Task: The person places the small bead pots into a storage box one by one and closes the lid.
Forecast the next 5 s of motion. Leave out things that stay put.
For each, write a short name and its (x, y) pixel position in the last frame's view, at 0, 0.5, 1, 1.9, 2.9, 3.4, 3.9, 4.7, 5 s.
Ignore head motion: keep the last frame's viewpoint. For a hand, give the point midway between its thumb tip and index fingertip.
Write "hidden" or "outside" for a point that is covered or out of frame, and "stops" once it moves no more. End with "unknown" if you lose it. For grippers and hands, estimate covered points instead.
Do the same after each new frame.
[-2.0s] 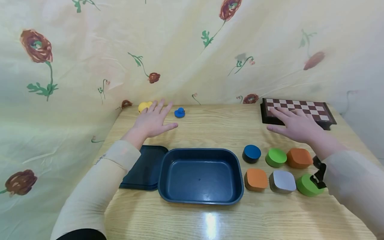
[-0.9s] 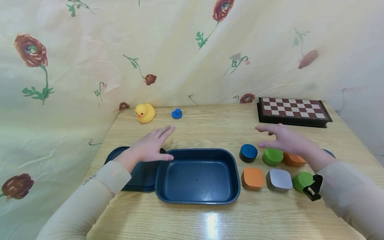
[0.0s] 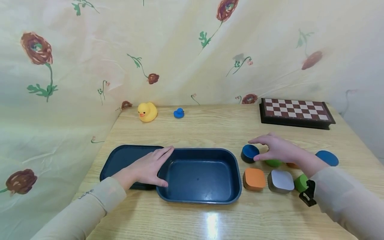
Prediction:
small round blue pot: (250, 153) (250, 153) (249, 152) (220, 142) (184, 164) (181, 164) (178, 162) stops
right hand: (257, 150) (255, 153) (254, 152) (224, 143) (189, 164) (187, 164) (185, 162) (192, 163) (200, 160)

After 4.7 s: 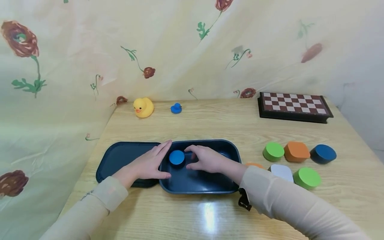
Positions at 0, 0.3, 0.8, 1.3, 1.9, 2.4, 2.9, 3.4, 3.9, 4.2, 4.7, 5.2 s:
square orange pot: (255, 165) (255, 165) (255, 165) (255, 165) (255, 165) (255, 165) (255, 165) (259, 176) (259, 171) (260, 163) (242, 149) (218, 154)
right hand: (191, 159) (199, 156) (212, 151) (230, 150) (249, 152) (259, 157) (260, 169) (258, 174) (260, 169) (260, 162) (244, 148) (221, 153)

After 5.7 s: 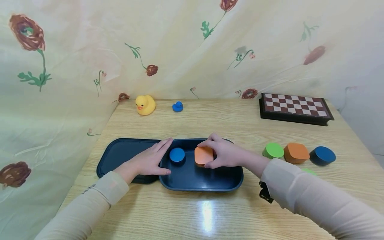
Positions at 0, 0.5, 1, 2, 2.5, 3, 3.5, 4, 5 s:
square orange pot: (204, 157) (198, 157) (195, 156) stops
right hand: (207, 156) (201, 157) (199, 156) (199, 156) (208, 153) (232, 148) (258, 146) (277, 148) (280, 154)

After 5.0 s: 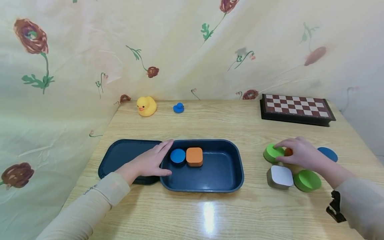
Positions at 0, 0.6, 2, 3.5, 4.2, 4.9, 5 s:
small round green pot: (274, 153) (270, 147) (219, 153) (211, 157) stops
right hand: (281, 155) (278, 150) (227, 155) (217, 160) (235, 148) (277, 147) (282, 149)

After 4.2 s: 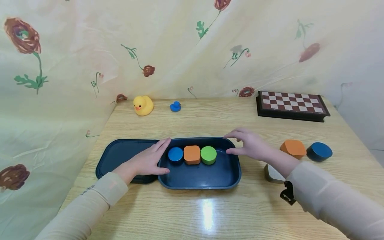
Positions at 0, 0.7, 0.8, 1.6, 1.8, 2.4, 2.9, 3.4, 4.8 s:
square white pot: (274, 173) (274, 173) (274, 173) (274, 173) (276, 172) (274, 166) (258, 149) (239, 144) (223, 152)
right hand: (232, 145) (273, 143) (278, 145) (279, 168) (280, 172) (278, 166) (264, 150) (244, 144) (226, 153)

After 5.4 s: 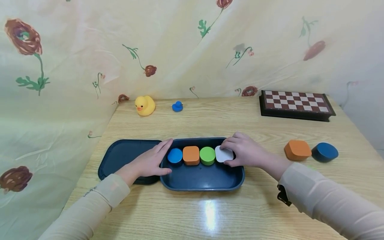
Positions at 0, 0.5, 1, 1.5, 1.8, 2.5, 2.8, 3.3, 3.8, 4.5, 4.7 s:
square orange pot: (298, 150) (298, 150) (298, 150) (298, 150) (298, 150) (298, 150) (301, 150) (300, 150) (293, 142) (263, 139) (258, 139)
right hand: (229, 156) (230, 157) (229, 156) (236, 148) (252, 143) (293, 147) (298, 150) (298, 150) (289, 142) (262, 137) (256, 137)

